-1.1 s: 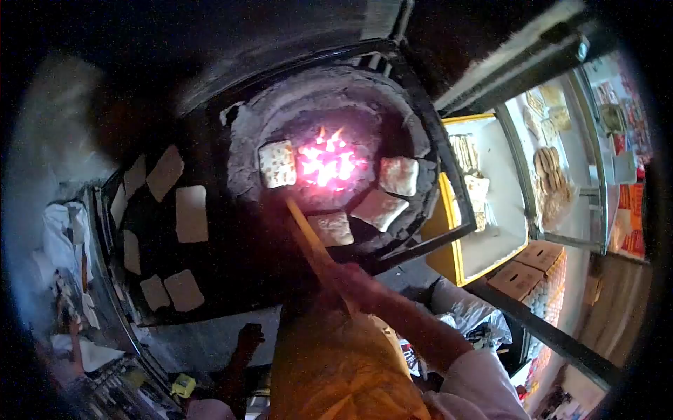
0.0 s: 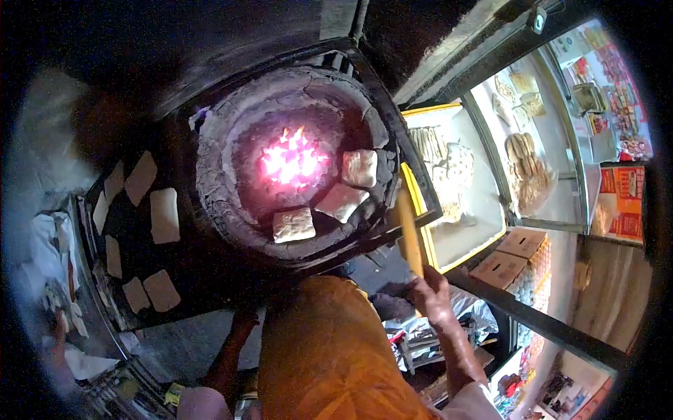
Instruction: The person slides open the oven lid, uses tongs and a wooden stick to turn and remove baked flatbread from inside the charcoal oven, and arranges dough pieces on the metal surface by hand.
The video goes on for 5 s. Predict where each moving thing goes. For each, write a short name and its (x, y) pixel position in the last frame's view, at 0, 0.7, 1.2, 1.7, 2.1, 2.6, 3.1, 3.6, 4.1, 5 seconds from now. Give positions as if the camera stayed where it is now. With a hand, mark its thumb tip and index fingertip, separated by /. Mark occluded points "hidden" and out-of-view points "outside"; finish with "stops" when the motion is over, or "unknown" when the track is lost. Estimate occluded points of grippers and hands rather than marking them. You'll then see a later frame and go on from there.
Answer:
wooden tongs: (410, 233) (384, 190) (460, 283) (383, 344) (341, 394) (345, 369) (337, 359) (313, 358) (343, 349) (394, 315)
black metal sliding oven lid: (149, 236) (149, 236) (149, 236) (149, 236) (149, 236) (149, 236) (150, 242) (156, 234) (178, 222) (301, 159)
left hand: (252, 305)/(253, 302) (243, 321)/(244, 319) (250, 312)/(252, 307) (243, 312)/(244, 310) (209, 337)/(211, 338) (195, 360)/(196, 362) (105, 288)/(103, 287) (101, 264)/(102, 263) (107, 255)/(113, 250) (184, 213)/(189, 213)
right hand: (415, 274)/(413, 271) (394, 218)/(399, 222) (454, 295)/(443, 302) (374, 360)/(368, 366) (335, 402)/(333, 403) (345, 382)/(348, 385) (337, 384)/(342, 375) (310, 376)/(315, 385) (340, 368)/(343, 373) (385, 330)/(381, 335)

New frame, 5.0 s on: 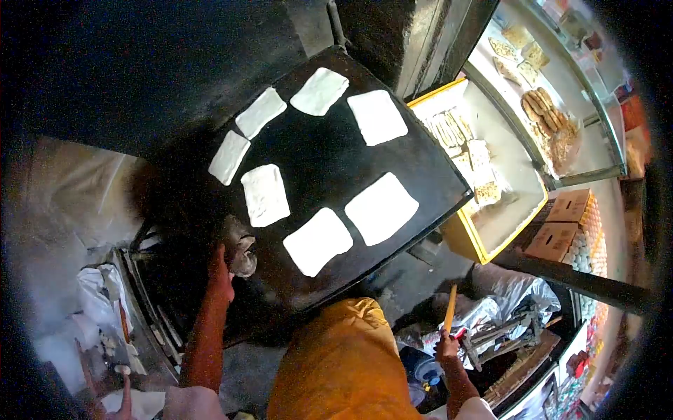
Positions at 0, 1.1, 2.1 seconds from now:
wooden tongs: (450, 312) (169, 360) hidden
black metal sliding oven lid: (321, 173) (305, 188) (305, 188)
left hand: (220, 246)/(226, 245) (185, 374)/(174, 369) (246, 363)/(228, 343)
right hand: (443, 330)/(440, 336) (366, 386)/(366, 379) (375, 403)/(383, 399)

